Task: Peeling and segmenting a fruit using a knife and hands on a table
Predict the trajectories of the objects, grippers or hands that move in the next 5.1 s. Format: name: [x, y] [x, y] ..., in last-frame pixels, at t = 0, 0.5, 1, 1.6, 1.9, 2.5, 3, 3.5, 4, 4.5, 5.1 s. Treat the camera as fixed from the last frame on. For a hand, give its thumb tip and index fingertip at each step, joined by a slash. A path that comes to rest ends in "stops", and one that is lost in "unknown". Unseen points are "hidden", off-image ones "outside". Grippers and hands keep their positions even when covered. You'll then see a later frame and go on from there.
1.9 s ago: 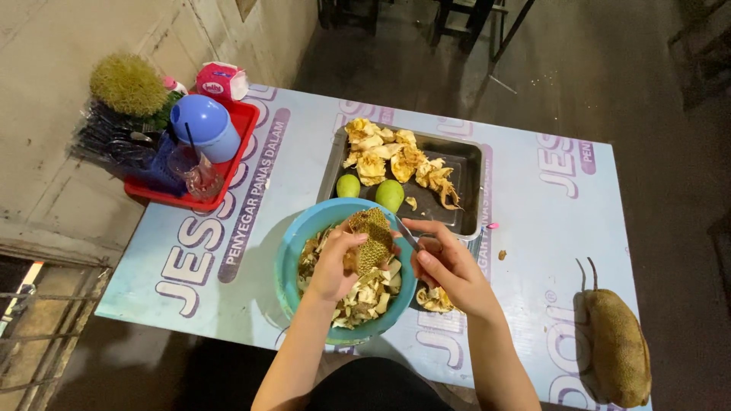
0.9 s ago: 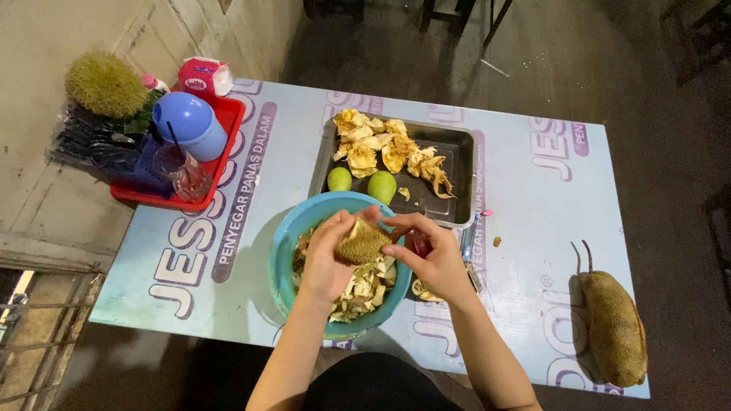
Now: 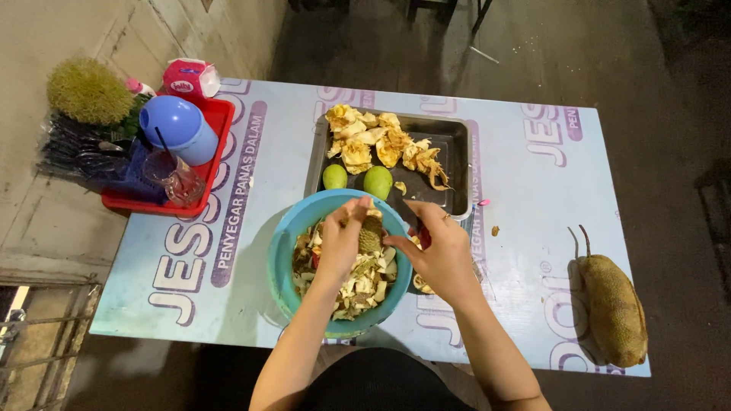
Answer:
jackfruit piece with bumpy rind: [367, 232] [358, 224] [360, 223] [367, 232] [362, 236] [357, 218] [362, 224] [349, 230] [333, 230] [321, 226] [321, 228]
red-handled knife: [420, 232] [385, 256] [384, 255] [379, 258] [401, 235] [386, 251] [381, 246] [364, 243] [352, 242] [337, 230] [340, 227]
left hand: [370, 192]/[364, 198] [342, 189]/[351, 205] [362, 210]/[354, 185] [358, 202]/[370, 211] [357, 203]/[357, 238] [345, 181]/[340, 183] [347, 199]/[353, 200] [342, 203]/[352, 210] [338, 202]/[327, 227] [311, 193]/[311, 223] [310, 207]/[313, 230]
right hand: [386, 238]/[404, 210] [378, 264]/[373, 217] [378, 264]/[371, 215] [379, 264]/[372, 214] [387, 246]/[374, 219] [380, 258]/[368, 203] [374, 248]/[368, 211] [359, 243]/[350, 215] [349, 246]/[339, 223] [336, 232]/[327, 217] [340, 231]/[331, 219]

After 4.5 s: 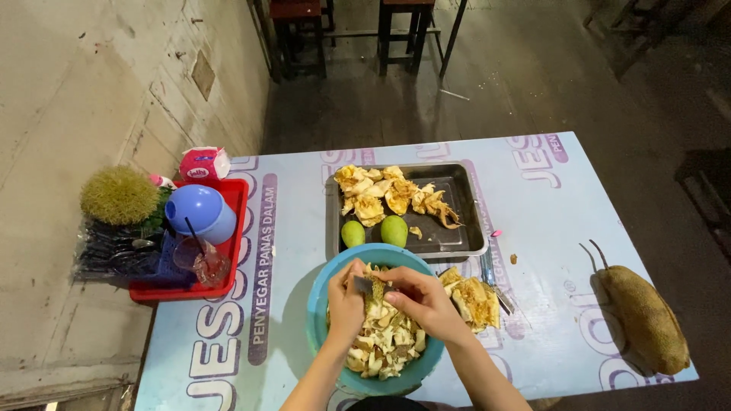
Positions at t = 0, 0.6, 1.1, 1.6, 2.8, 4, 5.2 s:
jackfruit piece with bumpy rind: [370, 290] [368, 292] [348, 309] [352, 290] [366, 264] [372, 265] [380, 273]
red-handled knife: [386, 291] [386, 287] [421, 298] [424, 311] [393, 292] stops
left hand: [357, 261]/[358, 288] [356, 273]/[360, 294] [350, 278]/[356, 279] [357, 266]/[358, 271] [352, 227]/[380, 238] [356, 240]/[357, 244] [372, 243]/[377, 270]
right hand: [386, 293]/[374, 280] [387, 291]/[375, 281] [413, 281]/[402, 271] [417, 292]/[405, 290] [392, 299]/[376, 264] [390, 295]/[381, 272] [395, 292]/[384, 268]

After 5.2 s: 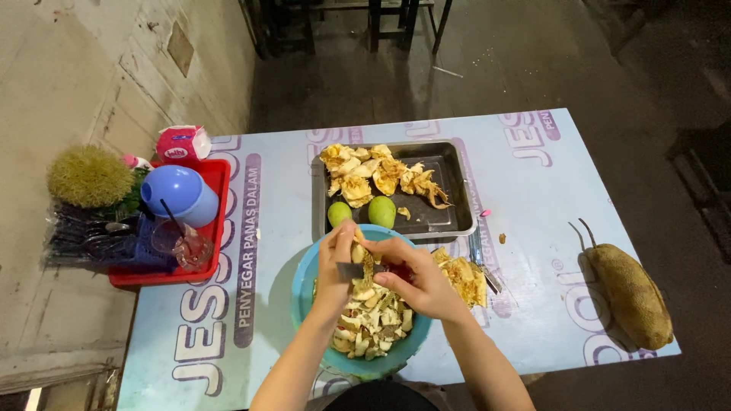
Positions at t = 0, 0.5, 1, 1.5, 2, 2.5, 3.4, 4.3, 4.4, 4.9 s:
jackfruit piece with bumpy rind: [360, 252] [358, 260] [363, 265] [365, 277] [354, 288] [346, 255] [392, 274] [359, 248] [360, 248] [366, 254]
red-handled knife: [377, 272] [379, 272] [384, 272] [386, 275] [393, 296] [405, 267] [412, 252] [389, 277] stops
left hand: [351, 222]/[357, 250] [358, 228]/[369, 250] [365, 234]/[368, 265] [359, 234]/[375, 256] [362, 253]/[375, 260] [322, 227]/[347, 237] [369, 241]/[387, 262] [339, 212]/[372, 228] [338, 216]/[367, 219] [325, 219]/[379, 221]
right hand: [374, 272]/[363, 247] [379, 272]/[364, 254] [380, 279]/[369, 264] [386, 276]/[378, 264] [384, 281]/[375, 270] [406, 271]/[393, 256] [403, 265]/[392, 241] [391, 284]/[369, 243] [391, 280]/[370, 239] [391, 288]/[367, 246]

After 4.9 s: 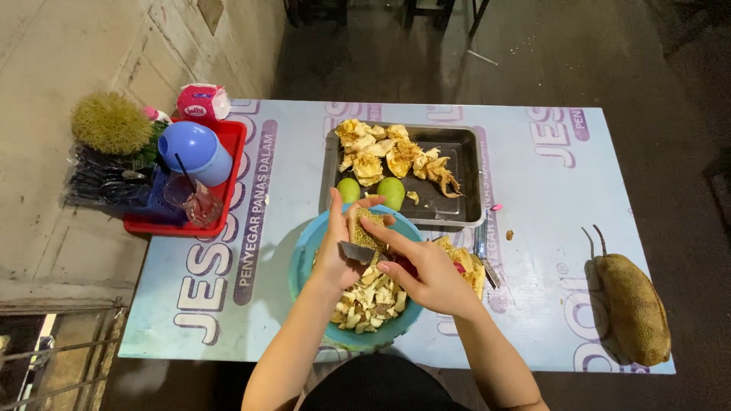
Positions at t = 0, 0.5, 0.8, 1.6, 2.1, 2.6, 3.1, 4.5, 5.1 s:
jackfruit piece with bumpy rind: [364, 232] [357, 230] [361, 232] [358, 228] [361, 232] [359, 237] [365, 241] [367, 217] [361, 233]
red-handled knife: [382, 259] [382, 265] [378, 261] [379, 254] [383, 263] [377, 261] [381, 265] [370, 234] [373, 243]
left hand: [328, 192]/[382, 201] [343, 190]/[358, 215] [352, 193]/[358, 222] [361, 191]/[361, 226] [352, 189]/[358, 224] [357, 191]/[368, 226] [369, 199]/[374, 236] [346, 190]/[382, 200] [346, 199]/[371, 217]
right hand: [383, 267]/[364, 223] [382, 274]/[364, 229] [377, 268]/[367, 234] [373, 265]/[367, 241] [376, 270]/[367, 215] [377, 266]/[364, 229] [380, 271]/[372, 243] [360, 239]/[359, 205] [371, 247]/[359, 221]

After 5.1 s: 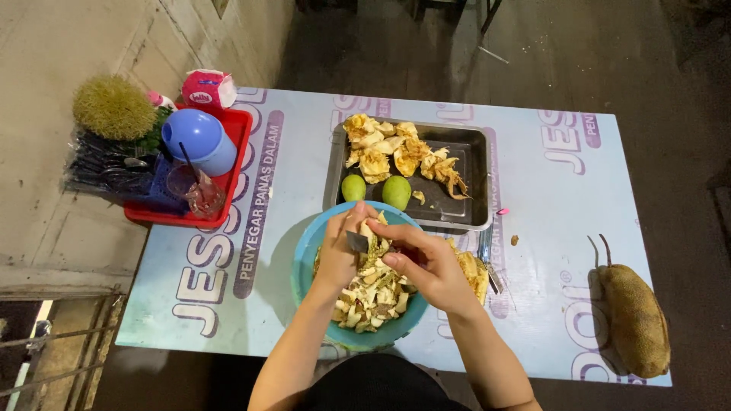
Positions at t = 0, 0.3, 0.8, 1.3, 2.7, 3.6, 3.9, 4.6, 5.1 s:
jackfruit piece with bumpy rind: [370, 236] [373, 228] [342, 220] [332, 220] [369, 231] [366, 222] [369, 226] [371, 241] [373, 241]
red-handled knife: [384, 250] [392, 241] [399, 243] [423, 242] [417, 221] [402, 245] [401, 244] [403, 259] [405, 260]
left hand: [357, 201]/[380, 220] [382, 214]/[388, 216] [320, 196]/[353, 195] [326, 200]/[338, 196] [390, 242]/[382, 248] [364, 235]/[370, 217] [366, 245]/[371, 239] [375, 255]/[368, 260] [378, 258]/[369, 265]
right hand: [382, 253]/[370, 226] [393, 246]/[385, 228] [404, 252]/[390, 227] [395, 245]/[383, 244] [387, 223]/[403, 192] [398, 250]/[386, 206] [394, 251]/[385, 210] [390, 260]/[383, 227] [398, 266]/[387, 234]

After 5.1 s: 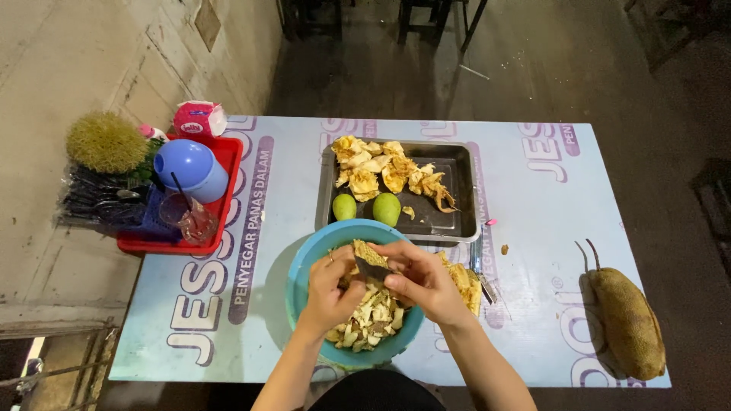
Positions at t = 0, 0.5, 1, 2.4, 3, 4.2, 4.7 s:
jackfruit piece with bumpy rind: [361, 259] [359, 259] [356, 260] [351, 246] [354, 244] [354, 252] [355, 250]
red-handled knife: [393, 276] [390, 276] [389, 278] [381, 256] [380, 261] stops
left hand: [367, 276]/[358, 283] [356, 276]/[358, 280] [352, 272]/[359, 273] [376, 265]/[363, 262] [362, 259]/[341, 282] [360, 270]/[343, 281] [348, 260]/[357, 274]
right hand: [386, 282]/[374, 252] [385, 279]/[373, 250] [388, 282]/[374, 257] [374, 261]/[360, 232] [369, 264]/[360, 230] [376, 268]/[366, 252] [376, 267]/[368, 224]

